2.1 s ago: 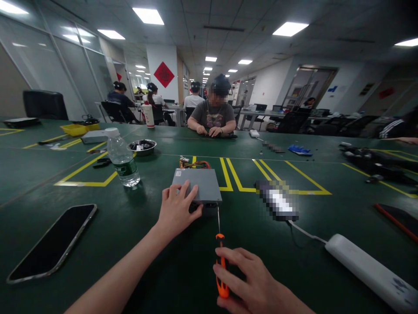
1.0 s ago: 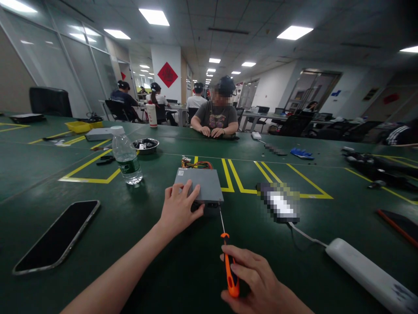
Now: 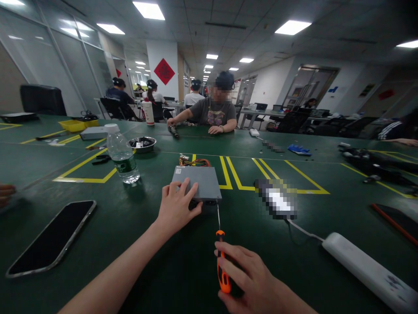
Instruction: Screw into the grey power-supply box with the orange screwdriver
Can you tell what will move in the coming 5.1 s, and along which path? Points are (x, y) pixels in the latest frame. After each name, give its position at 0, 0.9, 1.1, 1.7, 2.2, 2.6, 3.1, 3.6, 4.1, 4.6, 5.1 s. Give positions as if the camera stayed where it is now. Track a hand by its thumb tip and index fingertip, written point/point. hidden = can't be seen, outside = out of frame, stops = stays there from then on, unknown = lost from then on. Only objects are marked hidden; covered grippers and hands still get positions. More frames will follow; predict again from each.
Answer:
right hand: (225, 292)/(217, 263) (225, 291)/(214, 264) (225, 294)/(220, 264) (226, 296)/(222, 257) (226, 292)/(221, 255) (226, 293)/(220, 254) (227, 290)/(220, 256) (224, 294)/(219, 256) (218, 292)/(213, 256) (223, 284)/(225, 253) (229, 296)/(220, 255)

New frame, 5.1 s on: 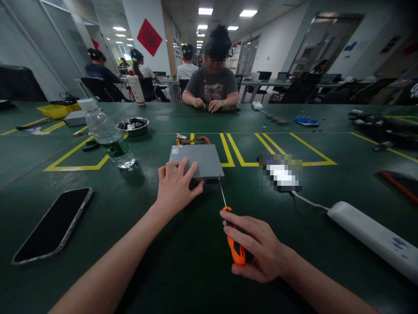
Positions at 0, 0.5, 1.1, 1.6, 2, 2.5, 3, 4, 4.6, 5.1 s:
orange and black screwdriver: (229, 220) (230, 220) (216, 224) (216, 222) (216, 221) (212, 224) stops
right hand: (237, 272)/(225, 234) (238, 272)/(225, 240) (223, 275)/(216, 243) (221, 272)/(214, 240) (222, 270)/(214, 238) (215, 275)/(210, 243) (215, 278)/(207, 244) (212, 276)/(209, 244) (212, 276)/(204, 244) (212, 275)/(205, 247)

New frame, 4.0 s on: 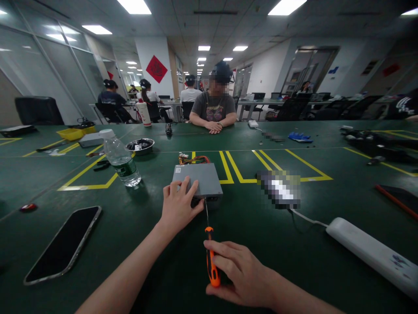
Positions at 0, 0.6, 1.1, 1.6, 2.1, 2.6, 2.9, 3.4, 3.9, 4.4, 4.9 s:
orange and black screwdriver: (210, 240) (209, 241) (209, 240) (212, 239) (213, 238) (213, 239) (210, 240) (227, 242) (232, 233) (228, 238) (224, 239)
right hand: (212, 292)/(209, 260) (211, 291)/(204, 259) (212, 290)/(205, 262) (216, 289)/(211, 263) (219, 288)/(212, 262) (214, 292)/(212, 260) (215, 291)/(207, 264) (235, 284)/(229, 261) (241, 274)/(236, 251) (230, 293)/(227, 257) (227, 286)/(221, 258)

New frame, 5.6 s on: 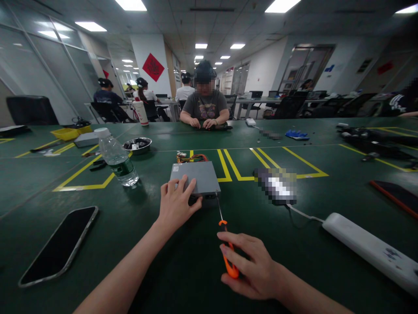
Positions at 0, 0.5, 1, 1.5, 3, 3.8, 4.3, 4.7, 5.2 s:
orange and black screwdriver: (225, 234) (227, 233) (223, 233) (224, 232) (219, 235) (226, 233) (224, 233) (213, 238) (212, 236)
right hand: (229, 277)/(221, 253) (232, 277)/(226, 251) (229, 277)/(224, 254) (230, 277)/(224, 253) (224, 282)/(219, 255) (231, 275)/(224, 251) (231, 276)/(225, 251) (220, 286)/(213, 255) (217, 281)/(212, 252)

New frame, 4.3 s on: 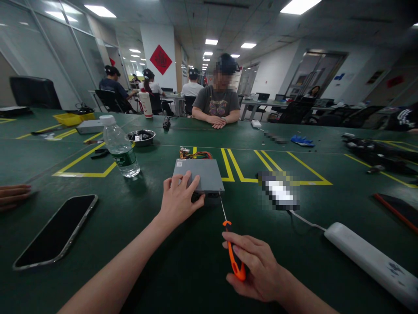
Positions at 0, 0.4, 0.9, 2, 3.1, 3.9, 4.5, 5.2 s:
orange and black screwdriver: (229, 234) (217, 237) (216, 236) (208, 237) stops
right hand: (234, 278)/(229, 253) (222, 287)/(217, 255) (219, 282)/(216, 252) (212, 279)/(202, 259) (211, 284)/(209, 260) (214, 278)/(209, 266) (210, 285)/(208, 267) (213, 284)/(207, 262)

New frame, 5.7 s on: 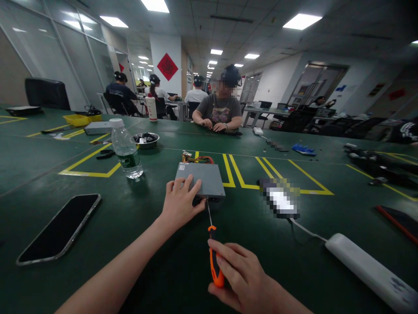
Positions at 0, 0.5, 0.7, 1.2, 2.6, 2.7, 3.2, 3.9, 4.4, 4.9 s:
orange and black screwdriver: (213, 240) (216, 239) (211, 241) (210, 240) (231, 238) (230, 238) (225, 241) (226, 241) (225, 241) (229, 239)
right hand: (214, 288)/(211, 268) (214, 294)/(217, 259) (210, 287)/(207, 260) (211, 281)/(204, 259) (237, 280)/(226, 254) (237, 283)/(225, 258) (230, 289)/(220, 262) (227, 291)/(224, 258) (223, 293)/(222, 258) (231, 283)/(227, 257)

